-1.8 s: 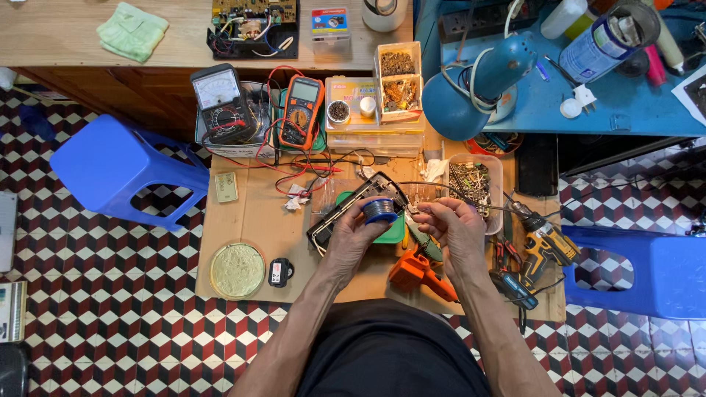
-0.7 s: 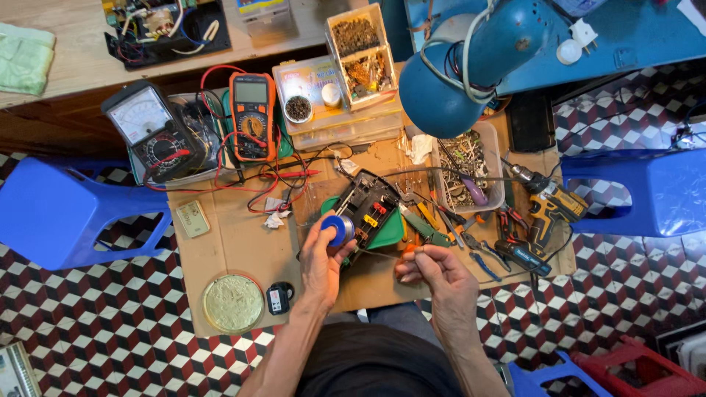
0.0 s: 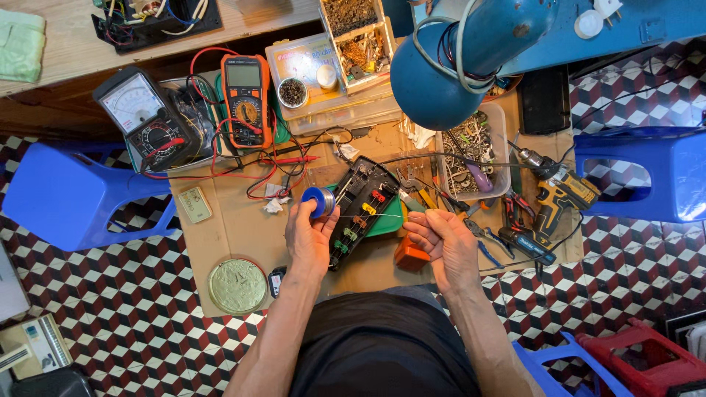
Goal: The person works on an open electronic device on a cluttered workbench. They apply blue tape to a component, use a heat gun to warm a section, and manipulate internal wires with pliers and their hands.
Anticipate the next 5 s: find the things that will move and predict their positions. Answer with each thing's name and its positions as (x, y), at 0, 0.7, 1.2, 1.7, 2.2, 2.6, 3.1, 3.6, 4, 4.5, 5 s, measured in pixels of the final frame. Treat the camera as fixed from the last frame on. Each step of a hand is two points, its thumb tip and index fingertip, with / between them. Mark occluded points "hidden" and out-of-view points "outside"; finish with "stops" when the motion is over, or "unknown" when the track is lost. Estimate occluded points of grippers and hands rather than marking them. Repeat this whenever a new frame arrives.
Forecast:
blue spool of solder wire: (318, 203) (304, 198) (299, 194) (302, 193) (310, 189) (332, 187) (345, 186) (346, 186) (349, 187) (358, 204) (363, 203)
left hand: (311, 202)/(310, 197) (297, 198)/(299, 192) (293, 193)/(297, 188) (294, 195)/(297, 188) (304, 192)/(305, 185) (323, 189)/(334, 185) (342, 186)/(339, 175) (343, 185)/(337, 176) (345, 188)/(337, 176) (351, 196)/(363, 181) (354, 204)/(369, 191)
right hand: (435, 214)/(429, 212) (447, 219)/(437, 218) (497, 208)/(489, 206) (532, 203)/(524, 201) (560, 199)/(551, 198) (591, 175)/(589, 177) (582, 170)/(594, 157) (570, 181)/(574, 177) (588, 183)/(587, 175) (621, 146)/(625, 144) (622, 141)/(624, 135)

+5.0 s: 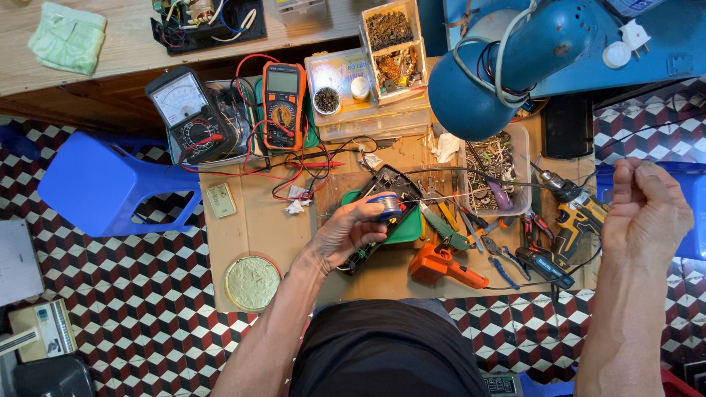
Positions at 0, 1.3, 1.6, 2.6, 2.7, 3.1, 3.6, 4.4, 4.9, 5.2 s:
blue spool of solder wire: (385, 207) (405, 216) (403, 216) (401, 211) stops
left hand: (377, 207)/(391, 197) (398, 210)/(406, 215) (398, 210)/(408, 214) (398, 209)/(407, 211) (397, 209)/(406, 211) (397, 209)/(406, 213) (397, 209)/(407, 211) stops
right hand: (644, 168)/(646, 162) (428, 211)/(434, 208) (423, 214)/(428, 207) (418, 210)/(426, 215) (416, 211)/(424, 215) (416, 211)/(423, 214) (414, 212)/(422, 216) stops

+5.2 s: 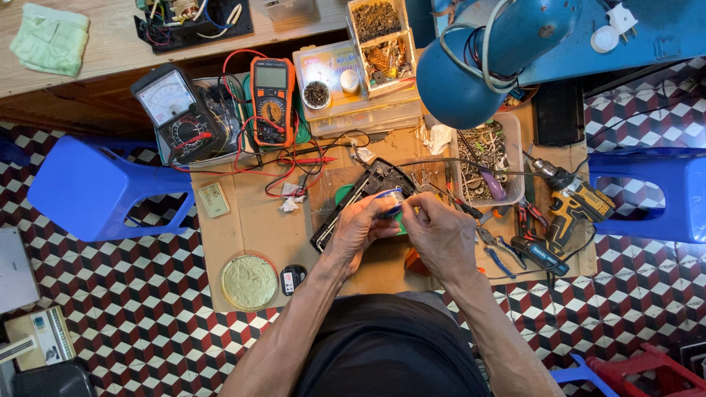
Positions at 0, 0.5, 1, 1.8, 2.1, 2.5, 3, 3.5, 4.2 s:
blue spool of solder wire: (389, 203) (389, 202) (389, 204) (391, 202) (393, 206) (394, 211) (395, 213) (387, 221) (387, 219)
left hand: (388, 201)/(397, 198) (389, 201)/(398, 200) (388, 202)/(398, 198) (402, 215)/(391, 185) (405, 220)/(391, 188) (404, 227)/(391, 187) (406, 232)/(398, 193) (390, 228)/(396, 207) (392, 231)/(393, 202)
right hand: (403, 206)/(412, 209) (403, 205)/(412, 208) (404, 205)/(413, 208) (412, 206)/(416, 199) (414, 210)/(420, 200) (412, 211)/(413, 204) (372, 145)/(385, 145) (419, 160)/(422, 132) (434, 220)/(424, 218)

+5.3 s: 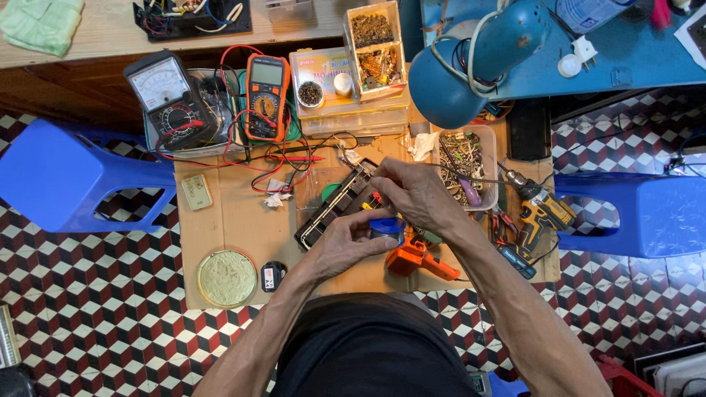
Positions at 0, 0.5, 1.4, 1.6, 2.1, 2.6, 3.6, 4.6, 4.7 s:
blue spool of solder wire: (386, 227) (392, 235) (398, 239) (377, 213) (373, 204) (375, 207) (386, 219) (312, 264) (287, 243)
left hand: (393, 244)/(394, 216) (398, 253)/(399, 225) (400, 261)/(403, 227) (386, 228)/(380, 199) (387, 217)/(377, 187) (391, 224)/(376, 191) (398, 245)/(391, 207) (319, 280)/(319, 247) (298, 257)/(291, 227)
right hand: (375, 180)/(378, 184) (366, 164)/(373, 171) (378, 153)/(377, 158) (445, 164)/(422, 173) (413, 206)/(403, 211) (411, 200)/(407, 194) (386, 187)/(387, 189) (422, 140)/(421, 145) (412, 142)/(411, 145)

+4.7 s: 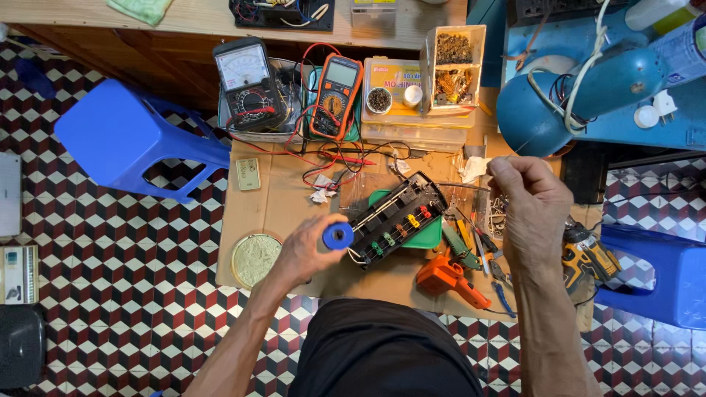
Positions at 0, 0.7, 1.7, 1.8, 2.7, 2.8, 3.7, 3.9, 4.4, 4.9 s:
blue spool of solder wire: (338, 236) hidden (359, 195) stops
orange soldering gun: (446, 278) (446, 278) (446, 278) (446, 278) (446, 278) (446, 278) (544, 268) (527, 258) (504, 257) (518, 260)
small white cup of dark flux: (378, 100) (378, 100) (378, 100) (378, 100) (378, 100) (378, 100) (378, 100) (378, 100) (378, 100) (385, 87)
left hand: (344, 251)/(343, 221) (401, 206)/(407, 177) (382, 233)/(393, 223) (383, 233)/(392, 222) (404, 227)/(403, 223) (403, 228)/(401, 227) (400, 224)/(396, 222) (392, 212)/(388, 211) (395, 135)/(360, 103) (393, 103)/(371, 74)
right hand: (497, 163)/(492, 166) (439, 196)/(436, 194) (442, 232)/(437, 222) (444, 222)/(437, 222) (459, 296)/(473, 270) (459, 292)/(472, 268) (496, 270)/(495, 273) (481, 262)/(479, 265) (461, 257)/(464, 259) (476, 262)/(479, 257)

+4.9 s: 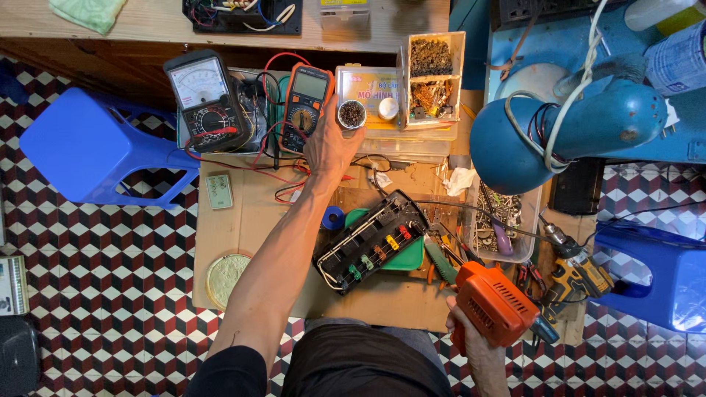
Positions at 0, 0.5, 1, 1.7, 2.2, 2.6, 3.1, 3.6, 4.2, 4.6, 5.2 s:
orange soldering gun: (494, 304) (498, 316) (464, 315) (446, 317) (432, 303) (434, 304) (432, 311) (433, 314) stops
small white cup of dark flux: (351, 114) (371, 160) (380, 249) stops
left hand: (361, 130)/(335, 99) (379, 174)/(368, 148) (382, 262)/(375, 232) (389, 264)/(373, 225) (352, 261)/(349, 260) (346, 245)/(341, 244) (347, 252)/(351, 243) (345, 250)/(347, 243) (354, 260)/(353, 258) stops
right hand: (451, 302)/(456, 294) (457, 314)/(459, 304) (425, 311)/(429, 309) (410, 309)/(427, 293) (411, 310)/(404, 295) (405, 305)/(413, 290) (400, 308)/(413, 287) (401, 309)/(417, 288) (401, 308)/(412, 289) (402, 309)/(417, 286) (402, 314)/(423, 290)

